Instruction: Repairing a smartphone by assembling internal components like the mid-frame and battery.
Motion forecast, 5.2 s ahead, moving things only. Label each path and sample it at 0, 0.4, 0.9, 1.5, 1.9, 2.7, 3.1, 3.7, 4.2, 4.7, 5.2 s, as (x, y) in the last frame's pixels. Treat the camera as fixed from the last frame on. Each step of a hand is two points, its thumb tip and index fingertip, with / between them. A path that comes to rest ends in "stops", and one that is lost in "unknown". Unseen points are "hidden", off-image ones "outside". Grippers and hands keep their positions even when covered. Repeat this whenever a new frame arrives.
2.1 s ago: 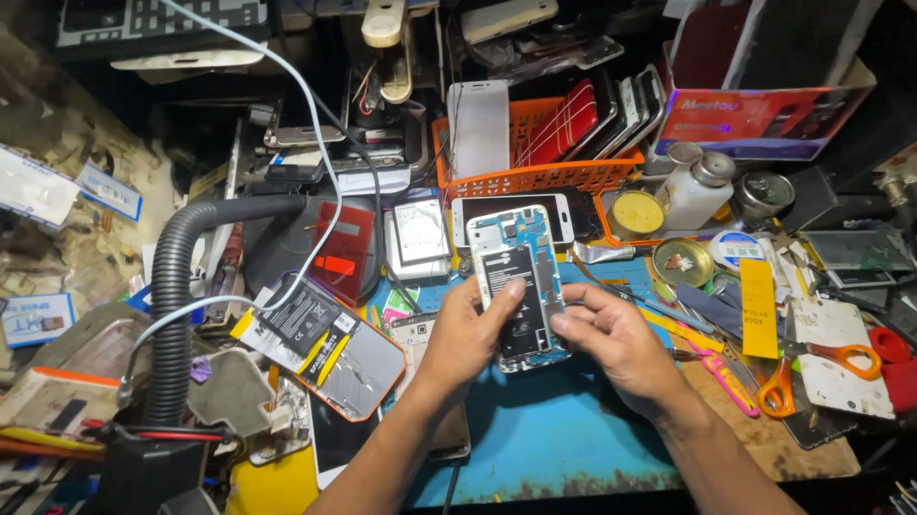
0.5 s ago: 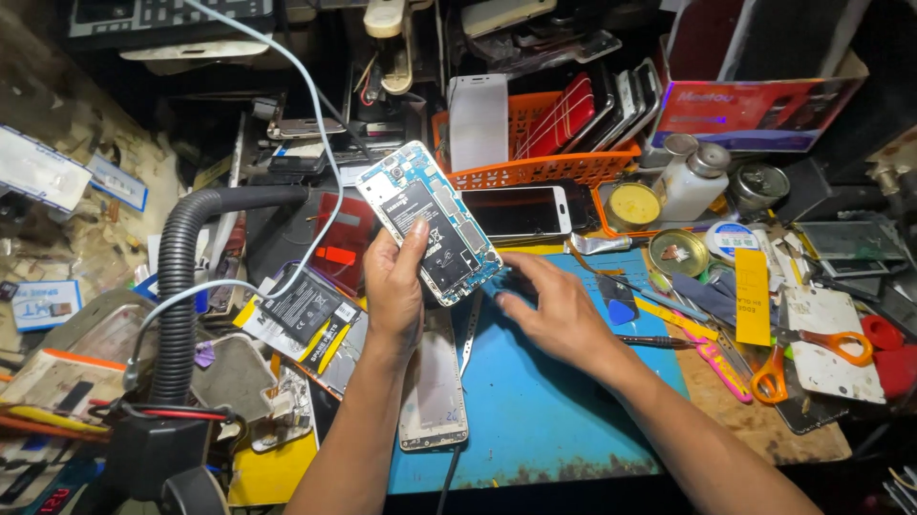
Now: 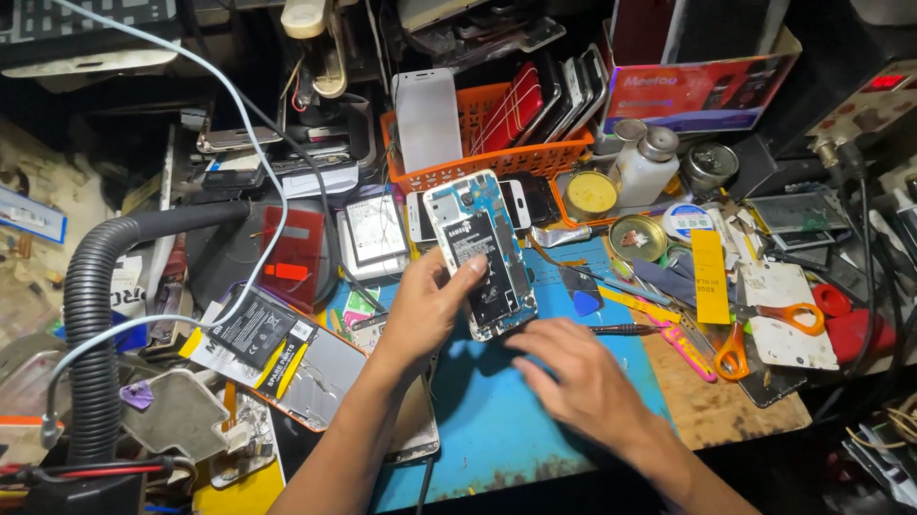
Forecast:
opened Samsung phone chassis with battery: (480, 255) (514, 297) (520, 302) (505, 288) (504, 286) (504, 285) (505, 286) (522, 282) (501, 304) (512, 301) (514, 300)
black pry card with gold print: (579, 279) (579, 279) (579, 279) (577, 283) (578, 282) (586, 281) (606, 274) (577, 321) (546, 319) (543, 302) (543, 301)
left hand: (482, 257)/(487, 260) (511, 303)/(510, 310) (513, 311)/(519, 308) (506, 292)/(512, 289) (504, 289)/(512, 283) (504, 291)/(510, 286) (503, 288)/(509, 285) (510, 289)/(508, 262) (486, 270)/(518, 267) (510, 313)/(514, 278) (508, 307)/(512, 283)
right hand: (516, 363)/(507, 338) (619, 318)/(605, 301) (572, 306)/(575, 286) (568, 296)/(586, 272) (568, 297)/(584, 265) (584, 283)/(577, 247) (607, 259)/(610, 235) (542, 315)/(546, 298) (529, 322)/(532, 285) (522, 295)/(522, 287) (518, 292)/(518, 294)

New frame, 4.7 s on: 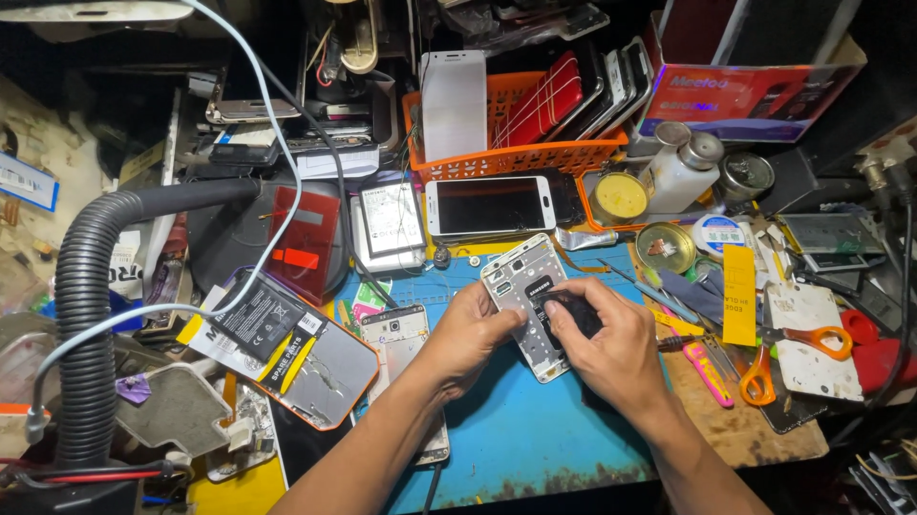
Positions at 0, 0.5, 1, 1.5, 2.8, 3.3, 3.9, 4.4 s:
black pry card with gold print: (570, 312) (571, 311) (569, 313) (622, 310) (567, 304) stops
right hand: (549, 303)/(550, 295) (546, 300)/(545, 302) (545, 301)/(545, 297) (602, 287)/(581, 269) (546, 296)/(549, 298) (545, 304)/(549, 309) stops

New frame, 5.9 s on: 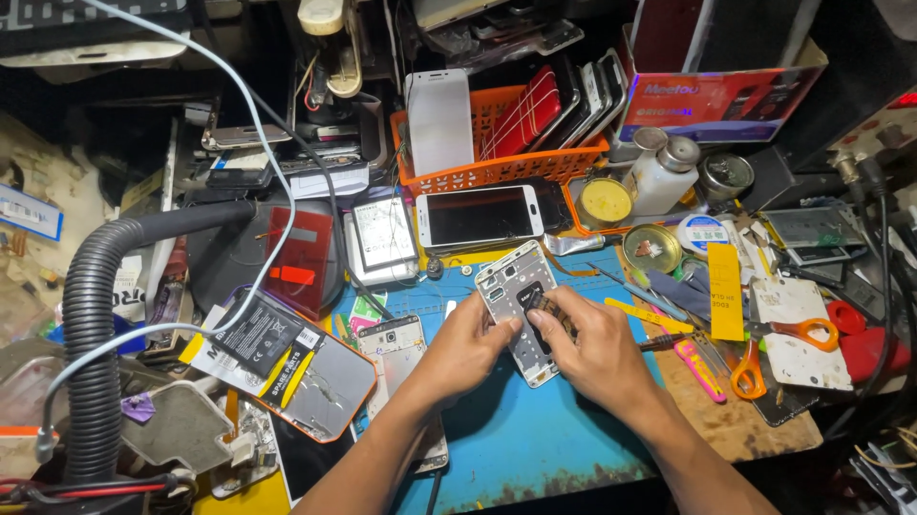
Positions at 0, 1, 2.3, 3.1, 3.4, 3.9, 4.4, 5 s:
black pry card with gold print: (555, 315) (550, 302) (558, 329) (618, 359) (618, 359) (618, 359) hidden hidden
yellow plastic pry card: (725, 292) (725, 292) (725, 292) (730, 272) (726, 288) (606, 307) (542, 309) (548, 305)
left hand: (519, 318)/(525, 301) (519, 318)/(525, 299) (518, 317)/(522, 303) (512, 323)/(507, 314) (518, 326)/(523, 304) (517, 324)/(520, 310) (515, 328)/(515, 303) (510, 325)/(512, 305)
right hand: (535, 311)/(537, 314) (533, 299)/(530, 302) (545, 326)/(540, 327) (703, 272)/(728, 252) (724, 265)/(735, 235) (612, 304)/(603, 269) (552, 306)/(532, 298) (532, 300)/(530, 294)

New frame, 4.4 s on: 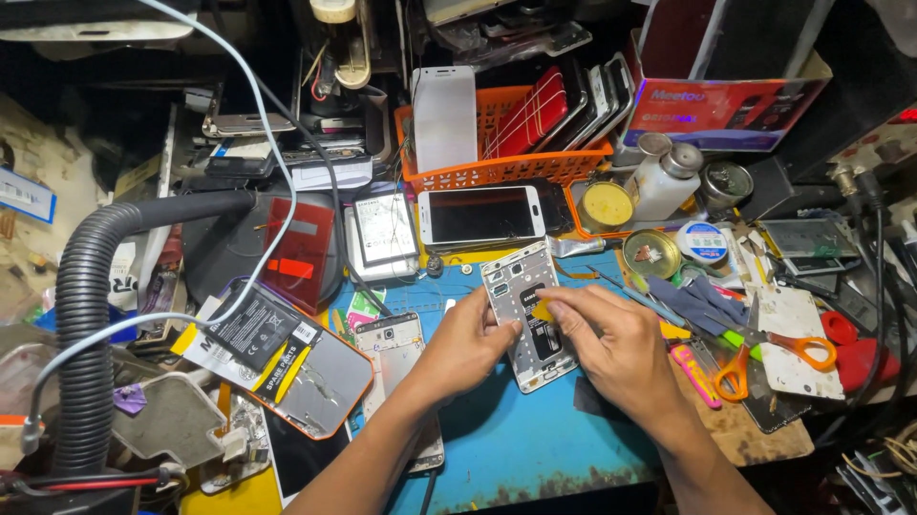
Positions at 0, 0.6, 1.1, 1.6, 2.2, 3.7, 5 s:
yellow plastic pry card: (547, 309) (553, 304) (559, 313) (560, 321) (561, 300) (607, 311) (531, 320)
left hand: (516, 328)/(516, 303) (511, 325)/(513, 305) (516, 323)/(518, 306) (513, 320)/(513, 303) (513, 319)/(515, 304) (515, 326)/(517, 307) (496, 290)/(507, 315)
right hand: (557, 306)/(537, 297) (535, 300)/(533, 294) (540, 314)/(538, 307) (540, 318)/(536, 316) (537, 295)/(535, 290) (572, 305)/(574, 294) (522, 317)/(520, 309)

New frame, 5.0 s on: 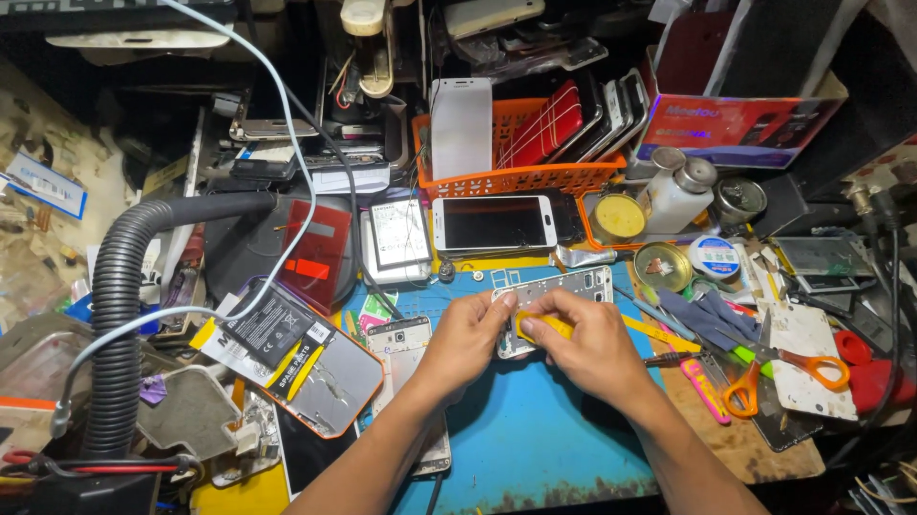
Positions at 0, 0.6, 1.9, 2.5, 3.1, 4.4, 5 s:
opened Samsung phone chassis with battery: (552, 310) (544, 325) (533, 326) (535, 327) (538, 327) (538, 320) (536, 317)
yellow plastic pry card: (543, 326) (562, 319) (538, 309) (540, 314) (543, 317) (549, 330) (549, 334)
left hand: (507, 297)/(517, 322) (509, 301)/(514, 330) (493, 284)/(510, 293) (497, 285)/(512, 300) (499, 283)/(512, 302) (504, 297)/(513, 287) (499, 291)/(508, 288)
right hand: (533, 324)/(531, 316) (543, 317)/(539, 311) (518, 301)/(518, 299) (522, 309)/(520, 307) (524, 312)/(524, 311) (531, 326)/(528, 327) (529, 332)/(527, 329)

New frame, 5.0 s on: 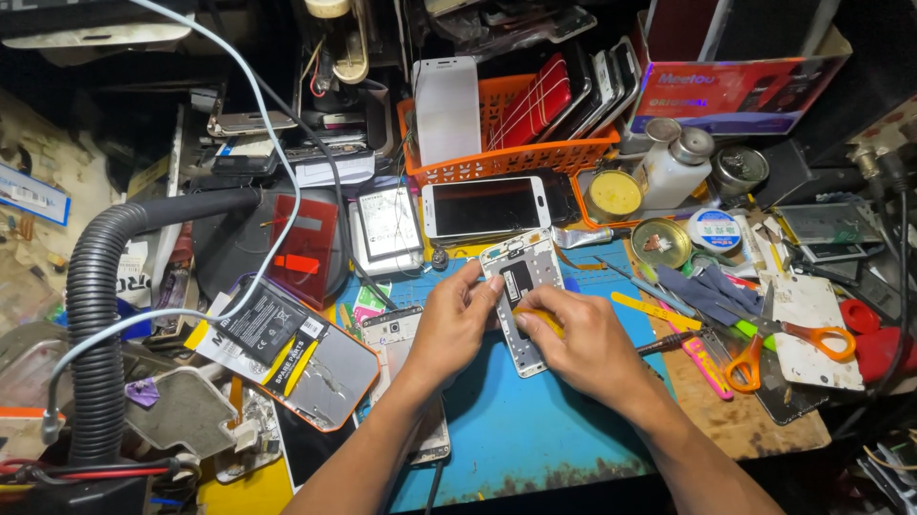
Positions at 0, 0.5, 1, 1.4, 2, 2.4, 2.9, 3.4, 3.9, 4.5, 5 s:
opened Samsung phone chassis with battery: (529, 302) (531, 303) (531, 303) (529, 304) (532, 304) (533, 304) (534, 305) (531, 305) (533, 309) (558, 262) (547, 288)
yellow plastic pry card: (542, 319) (540, 296) (542, 310) (544, 331) (537, 298) (543, 307) (545, 292) (541, 319) (571, 303) (610, 278) (565, 279)
left hand: (491, 277)/(500, 273) (492, 279)/(503, 274) (490, 282)/(501, 276) (492, 281)/(502, 276) (492, 282)/(505, 277) (499, 281)/(510, 277) (500, 281)/(513, 275) (495, 282)/(506, 278) (498, 283)/(510, 275) (525, 297)/(523, 265) (505, 290)/(520, 276)
right hand: (521, 317)/(519, 314) (520, 288)/(520, 289) (522, 311)/(523, 311) (525, 331)/(527, 328) (517, 292)/(514, 291) (523, 299)/(524, 299) (531, 286)/(527, 280) (519, 317)/(519, 316) (550, 306)/(544, 300) (603, 239)/(604, 234) (544, 277)/(545, 264)

